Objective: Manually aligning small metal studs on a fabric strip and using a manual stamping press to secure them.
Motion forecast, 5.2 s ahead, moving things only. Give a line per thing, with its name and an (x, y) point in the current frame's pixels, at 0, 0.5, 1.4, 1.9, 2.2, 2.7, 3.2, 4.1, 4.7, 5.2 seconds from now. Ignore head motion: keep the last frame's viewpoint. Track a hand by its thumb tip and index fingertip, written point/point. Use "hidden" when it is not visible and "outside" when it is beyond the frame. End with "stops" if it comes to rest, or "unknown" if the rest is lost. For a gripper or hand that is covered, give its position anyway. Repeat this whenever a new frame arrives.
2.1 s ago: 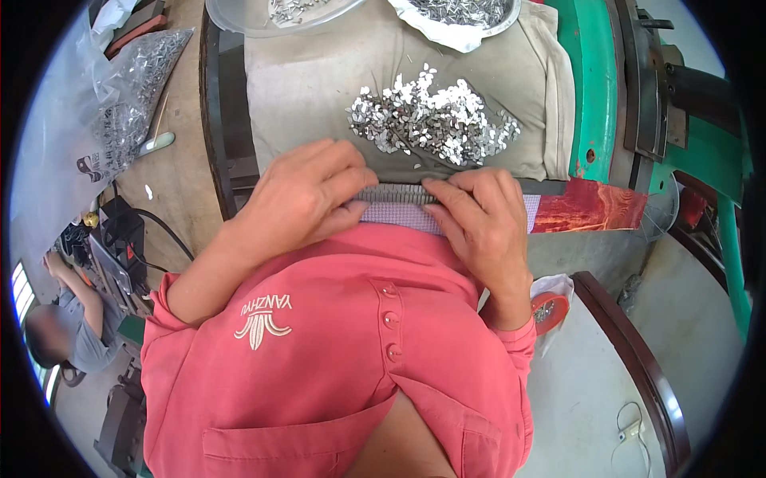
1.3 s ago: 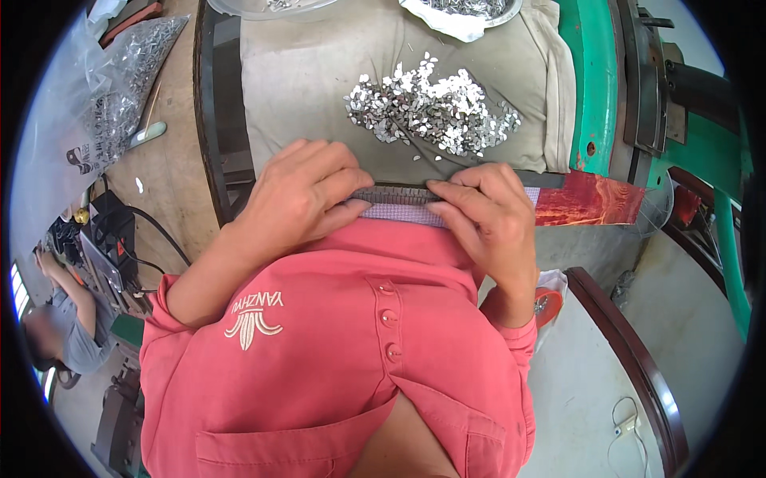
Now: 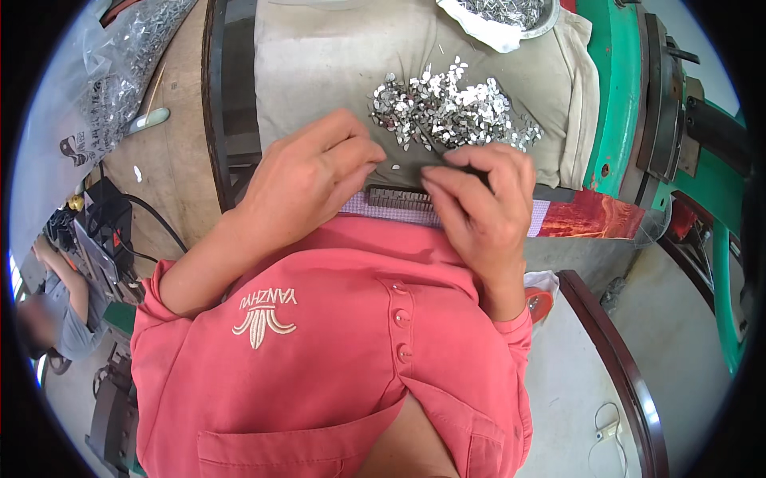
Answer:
left hand: (362, 170)/(373, 156) (370, 175)/(373, 167) (365, 201)/(366, 193) (369, 206)/(371, 193) (373, 206)/(378, 197) (374, 214)/(380, 186) (377, 209)/(381, 196) (378, 150)/(383, 139) (361, 147)/(369, 136) (379, 205)/(386, 196)
right hand: (429, 186)/(432, 175) (416, 157)/(418, 148) (415, 156)/(412, 146) (439, 199)/(447, 193) (425, 213)/(431, 201) (442, 161)/(439, 151) (421, 154)/(422, 146) (427, 165)/(436, 161) (441, 189)/(446, 182) (417, 139)/(418, 136)

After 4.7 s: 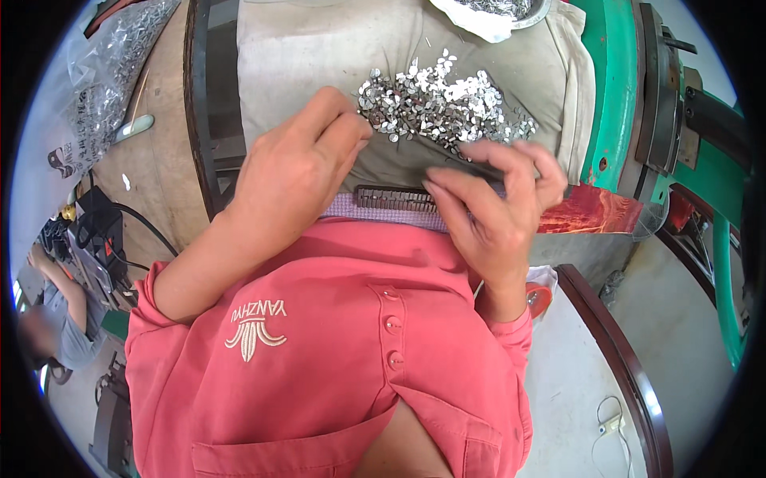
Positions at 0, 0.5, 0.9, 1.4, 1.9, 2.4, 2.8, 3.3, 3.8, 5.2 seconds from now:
left hand: (350, 146)/(357, 135) (370, 206)/(377, 196) (379, 207)/(379, 197) (362, 200)/(367, 173) (357, 150)/(364, 133) (353, 150)/(353, 136) (356, 150)/(358, 137) (342, 158)/(343, 144) (371, 189)/(376, 176) (385, 215)/(390, 192)
right hand: (434, 188)/(438, 180) (407, 137)/(408, 133) (426, 212)/(432, 208) (405, 145)/(403, 137) (422, 161)/(425, 152) (425, 167)/(428, 160) (428, 159)/(429, 154) (432, 178)/(435, 167) (420, 143)/(423, 141) (468, 184)/(475, 176)

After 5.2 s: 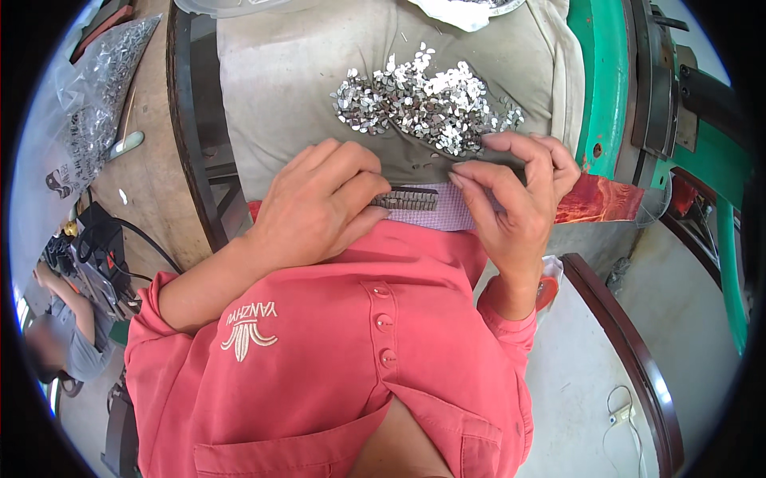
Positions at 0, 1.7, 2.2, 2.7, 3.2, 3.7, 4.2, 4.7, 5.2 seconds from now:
slotted metal jig bar: (395, 198) (405, 198) (404, 198) (414, 198) (399, 198) (404, 198) (425, 199) (391, 200) (395, 196)
left hand: (375, 215)/(377, 191) (386, 213)/(383, 196) (385, 211)/(382, 200) (393, 209)/(392, 195) (380, 215)/(382, 195) (388, 215)/(388, 195) (403, 215)/(402, 197) (364, 219)/(363, 191) (365, 210)/(367, 197)
right hand: (458, 178)/(463, 169) (438, 176)/(443, 172) (447, 189)/(455, 181) (435, 175)/(440, 170) (428, 211)/(433, 203) (446, 177)/(451, 168) (438, 166)/(444, 162) (436, 212)/(441, 210) (451, 221)/(456, 214)

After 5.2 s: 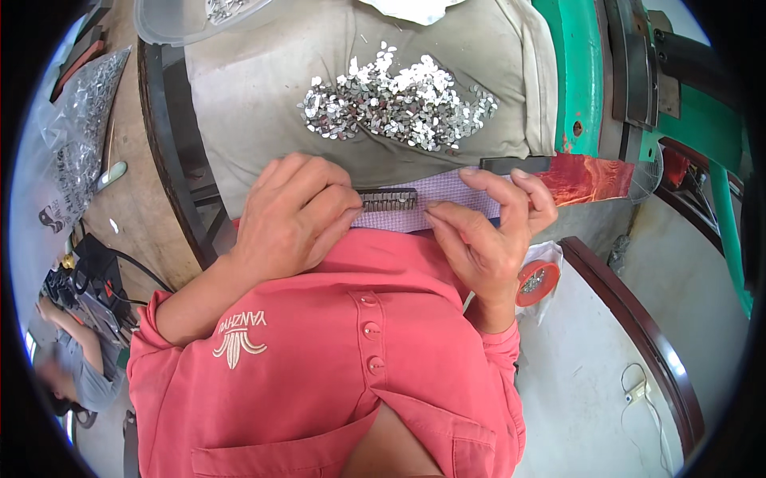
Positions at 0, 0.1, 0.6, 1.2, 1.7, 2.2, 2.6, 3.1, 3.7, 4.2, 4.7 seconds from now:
slotted metal jig bar: (375, 200) (375, 199) (375, 204) (366, 203) (369, 202) (360, 204) (380, 191) (388, 175) (374, 174) (383, 178) (378, 183)
left hand: (347, 216)/(346, 203) (344, 214)/(346, 203) (352, 206)/(348, 199) (338, 224)/(330, 195) (316, 226)/(346, 208) (302, 222)/(299, 198) (313, 207)/(318, 180) (318, 194)/(347, 168) (319, 192)/(327, 159) (321, 196)/(326, 163) (318, 203)/(320, 171)
right hand: (435, 218)/(438, 211) (430, 219)/(432, 211) (415, 205)/(420, 201) (422, 213)/(426, 198) (420, 213)/(423, 189) (423, 214)/(424, 192) (436, 203)/(444, 183) (437, 196)/(446, 169) (402, 197)/(398, 177) (436, 195)/(444, 175) (432, 194)/(442, 174)

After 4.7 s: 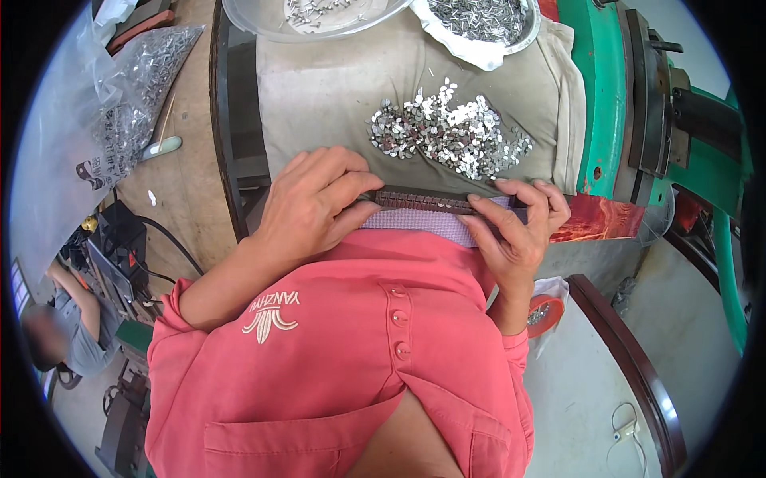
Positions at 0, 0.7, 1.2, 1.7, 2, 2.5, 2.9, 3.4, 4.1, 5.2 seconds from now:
left hand: (362, 211)/(371, 182) (361, 214)/(368, 188) (362, 212)/(368, 187) (359, 211)/(364, 188) (359, 211)/(365, 187) (359, 214)/(369, 186) (361, 201)/(360, 168) (323, 157)/(323, 131) (422, 33)/(433, 5) outside
right hand: (464, 217)/(476, 200) (463, 222)/(478, 201) (420, 215)/(443, 178) (476, 223)/(497, 209) (474, 231)/(481, 229) (454, 222)/(449, 209) (505, 64)/(506, 50) (449, 10)/(448, 7) (462, 7)/(466, 2) outside

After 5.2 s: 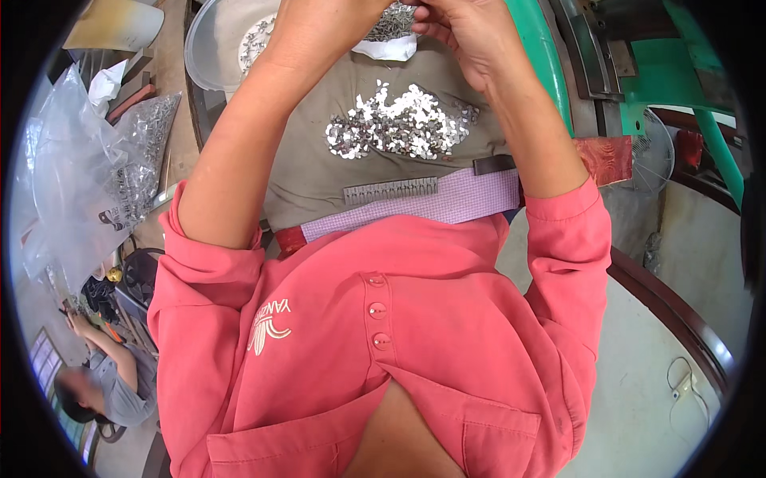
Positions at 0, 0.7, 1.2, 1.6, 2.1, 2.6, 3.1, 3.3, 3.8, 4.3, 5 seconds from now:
slotted metal jig bar: (390, 190) (390, 190) (390, 190) (378, 195) (379, 199) (384, 199) (371, 199) (371, 198) (359, 202) (358, 203) (370, 202)
left hand: outside outside (351, 83)/(355, 57) (349, 216)/(348, 186) (337, 225)/(348, 197) (349, 222)/(366, 195) (331, 218)/(326, 193) (335, 217)/(330, 193) (341, 215)/(330, 201) stops
right hand: outside outside (417, 16)/(416, 23) (376, 170)/(379, 164) (383, 169)/(387, 166) (388, 167)/(390, 162) (387, 174)/(388, 169) (369, 184)/(370, 178) (351, 193)/(355, 186) (354, 193)/(358, 184) (366, 192)/(372, 182)

